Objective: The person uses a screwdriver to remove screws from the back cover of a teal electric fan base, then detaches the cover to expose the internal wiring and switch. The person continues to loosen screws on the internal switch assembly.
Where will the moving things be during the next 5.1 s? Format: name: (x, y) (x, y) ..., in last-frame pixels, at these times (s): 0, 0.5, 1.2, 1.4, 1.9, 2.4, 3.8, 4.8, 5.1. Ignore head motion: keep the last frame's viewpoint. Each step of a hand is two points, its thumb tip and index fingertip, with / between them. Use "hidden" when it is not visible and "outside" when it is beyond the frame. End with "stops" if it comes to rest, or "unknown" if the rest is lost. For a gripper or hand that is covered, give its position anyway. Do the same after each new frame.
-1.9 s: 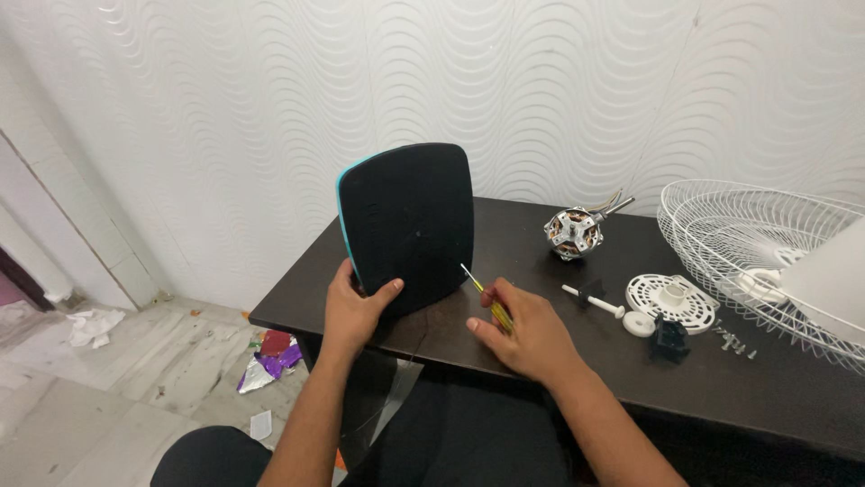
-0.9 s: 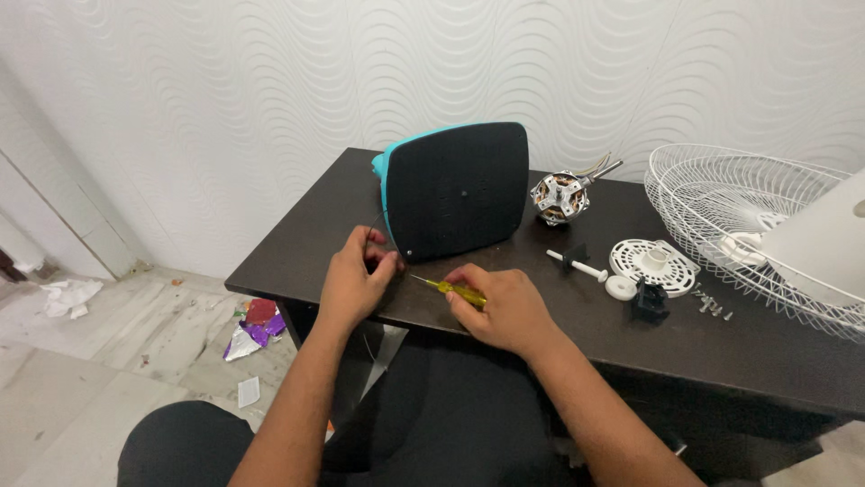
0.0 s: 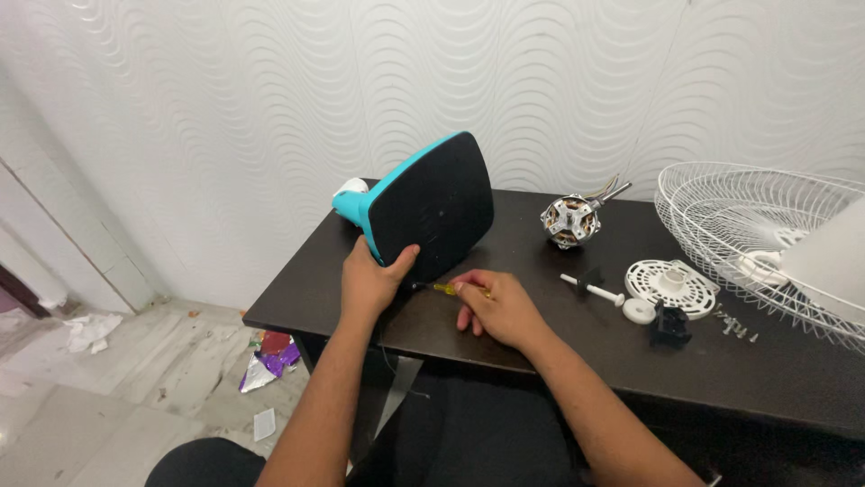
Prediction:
yellow screwdriver: (451, 289) (448, 288) (448, 284) (450, 281) (448, 289) (453, 293) (451, 290) (486, 273) (474, 266)
left hand: (418, 247)/(388, 238) (415, 242)/(385, 235) (415, 241)/(385, 229) (415, 237)/(385, 230) (415, 236)/(390, 233) (416, 239)/(389, 233) (416, 241)/(391, 231) (415, 241)/(390, 228) (426, 257)/(408, 234)
right hand: (457, 285)/(448, 286) (454, 286)/(447, 285) (461, 269)/(449, 285) (462, 264)/(449, 285) (445, 286)/(454, 299) (440, 299)/(449, 279) (450, 280)/(456, 280) (472, 266)/(468, 258) (467, 287)/(465, 276)

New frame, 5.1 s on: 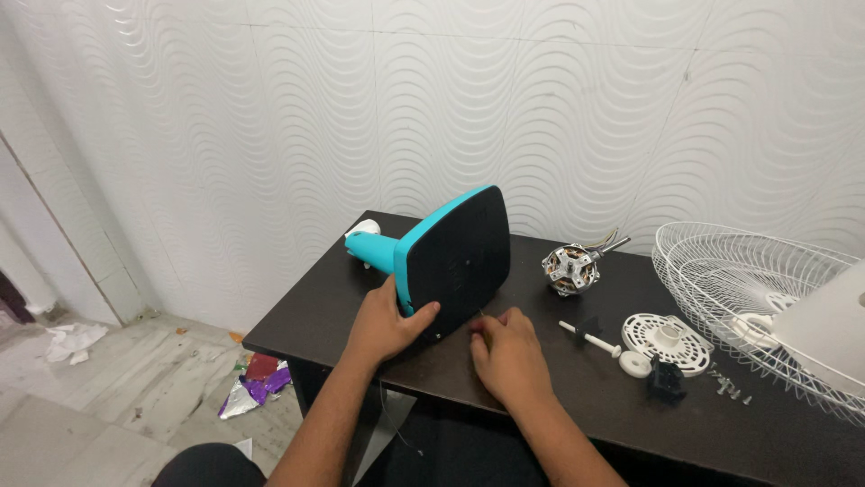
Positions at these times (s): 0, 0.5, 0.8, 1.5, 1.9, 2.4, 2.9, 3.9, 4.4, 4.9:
black base cover: (459, 261) (469, 263) stops
left hand: (437, 306)/(418, 281) (446, 322)/(429, 296) (450, 329)/(435, 304) (451, 333)/(434, 316) stops
right hand: (475, 338)/(473, 326) (442, 348)/(459, 343) (450, 347)/(460, 345) (454, 349)/(462, 342) (449, 345)/(463, 345) (453, 350)/(463, 344) (452, 350)/(462, 345) (455, 354)/(459, 343) stops

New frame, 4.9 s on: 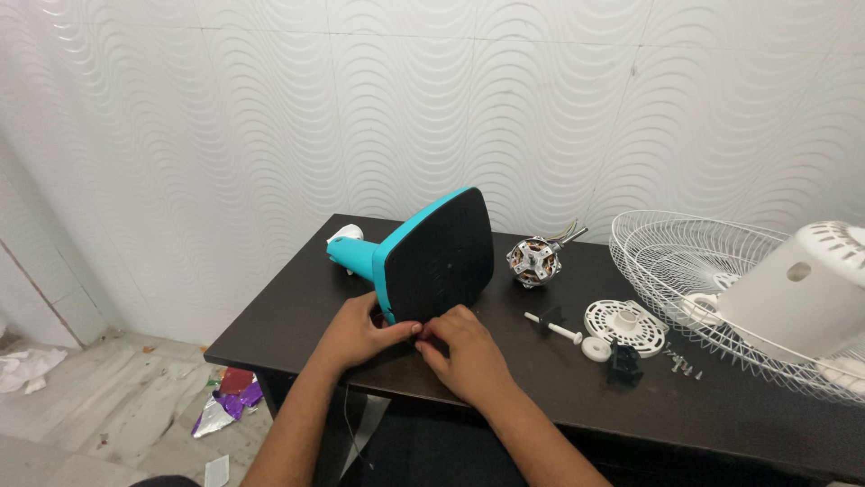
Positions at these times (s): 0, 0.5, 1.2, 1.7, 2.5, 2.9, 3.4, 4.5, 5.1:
black base cover: (439, 262) (440, 262) (440, 262) (441, 261) (441, 262) (441, 261) (441, 261) (420, 260) (412, 257)
small metal screw: hidden hidden hidden hidden hidden hidden hidden (440, 319) (513, 332)
left hand: (418, 332)/(401, 316) (418, 331)/(401, 315) (419, 331)/(400, 318) (418, 332)/(401, 314) (420, 331)/(400, 316) (420, 331)/(400, 317) (416, 326)/(399, 315) (372, 300)/(352, 272) (351, 302)/(339, 268)
right hand: (420, 347)/(426, 337) (424, 349)/(426, 340) (424, 350)/(427, 340) (420, 344)/(426, 337) (424, 348)/(427, 336) (422, 345)/(427, 336) (427, 345)/(427, 334) (442, 322)/(440, 302) (517, 339)/(522, 332)

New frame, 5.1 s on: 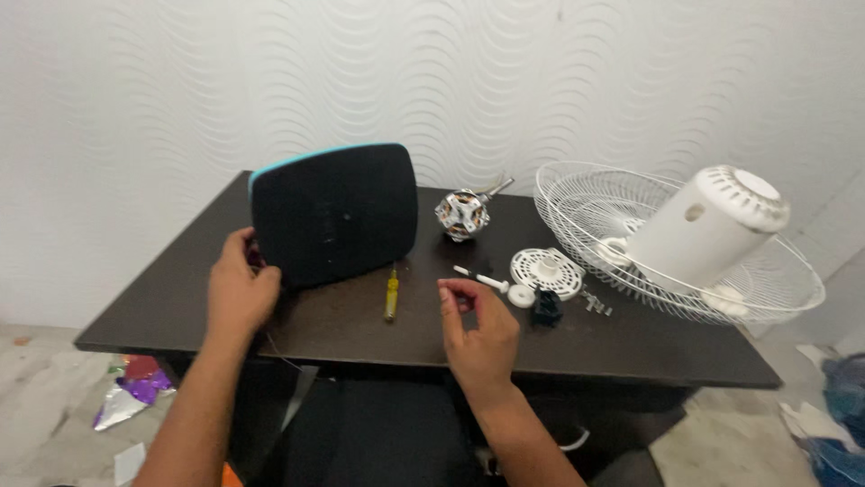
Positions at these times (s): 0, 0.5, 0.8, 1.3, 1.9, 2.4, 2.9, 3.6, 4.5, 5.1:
small metal screw: (439, 284) (645, 324) (617, 328) (624, 330) (613, 322) (616, 319) (616, 321) (616, 321) hidden hidden
left hand: (270, 266)/(254, 230) (249, 270)/(233, 247) (246, 265)/(229, 243) (244, 268)/(231, 250) (242, 271)/(234, 252) (243, 268)/(235, 252) (243, 269)/(236, 252) (243, 270)/(235, 250) (263, 269)/(250, 238) (258, 263)/(245, 232)
right hand: (443, 290)/(448, 284) (646, 323)/(655, 321) (618, 334)/(624, 329) (625, 338)/(635, 327) (622, 333)/(620, 320) (622, 334)/(620, 321) (621, 335)/(619, 323) (623, 337)/(621, 327) (618, 332)/(615, 316) (399, 245)/(423, 214)

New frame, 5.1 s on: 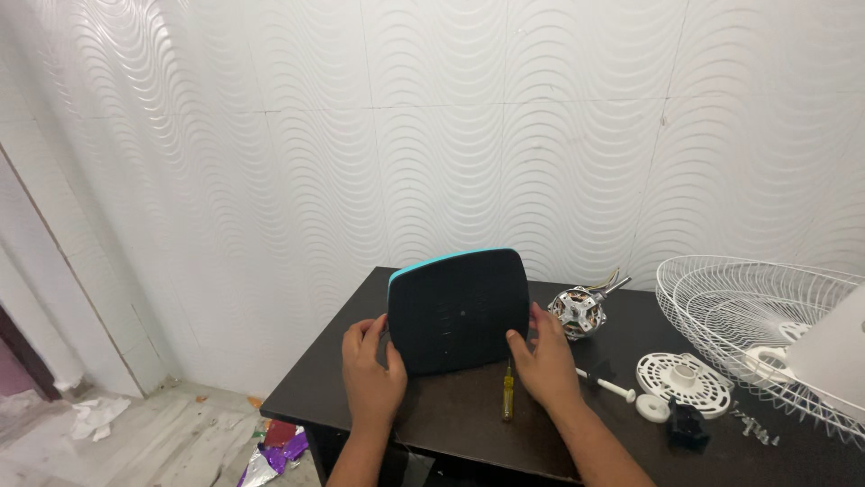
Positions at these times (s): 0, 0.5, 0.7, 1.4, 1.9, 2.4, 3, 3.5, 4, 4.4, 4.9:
black base cover: (458, 313) (447, 321) (447, 322) (448, 336) (445, 342) (471, 352) (675, 270) (707, 276) (699, 308) (725, 316) (725, 316)
left hand: (390, 344)/(382, 316) (385, 344)/(365, 324) (385, 345)/(367, 329) (385, 348)/(369, 333) (384, 346)/(366, 330) (370, 351)/(352, 330) (371, 343)/(350, 331) (377, 351)/(360, 333) stops
right hand: (510, 332)/(533, 301) (521, 349)/(524, 332) (523, 349)/(525, 333) (516, 351)/(520, 337) (508, 356)/(522, 333) (534, 331)/(518, 327) (606, 310)/(587, 302) (630, 311)/(600, 300) (647, 311)/(607, 309) (642, 312)/(652, 297) (509, 371)/(538, 376)

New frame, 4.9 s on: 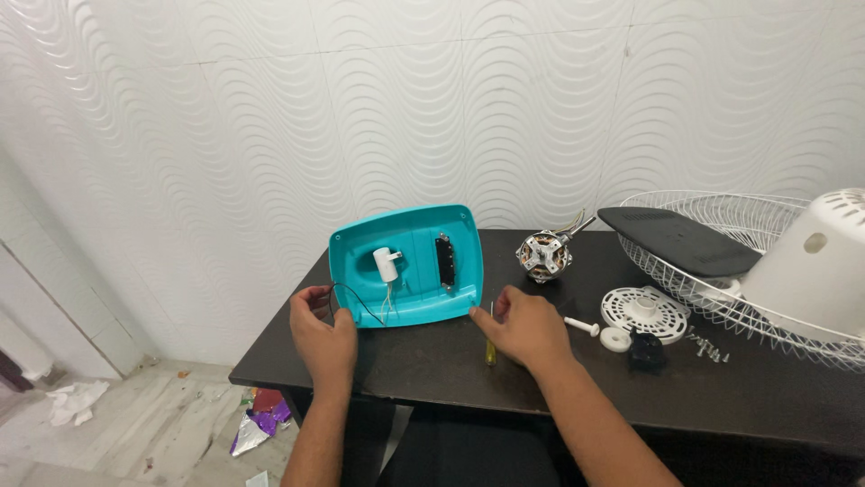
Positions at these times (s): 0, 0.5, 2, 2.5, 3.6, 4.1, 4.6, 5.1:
yellow screwdriver: (491, 346) (505, 285) (487, 220) (484, 273) (470, 282) (468, 297) (470, 293) (474, 292)
left hand: (341, 309)/(324, 293) (346, 310)/(338, 296) (399, 319)/(395, 317) (389, 307)/(359, 290) (397, 316)/(372, 291) (399, 317)/(375, 304) (397, 313)/(379, 294) (400, 313)/(381, 296)
right hand: (475, 316)/(504, 319) (501, 292)/(512, 288) (477, 225)/(476, 203) (467, 283)/(463, 272) (468, 288)/(467, 275) (470, 300)/(468, 286) (464, 298)/(464, 286) (466, 289)/(471, 286)

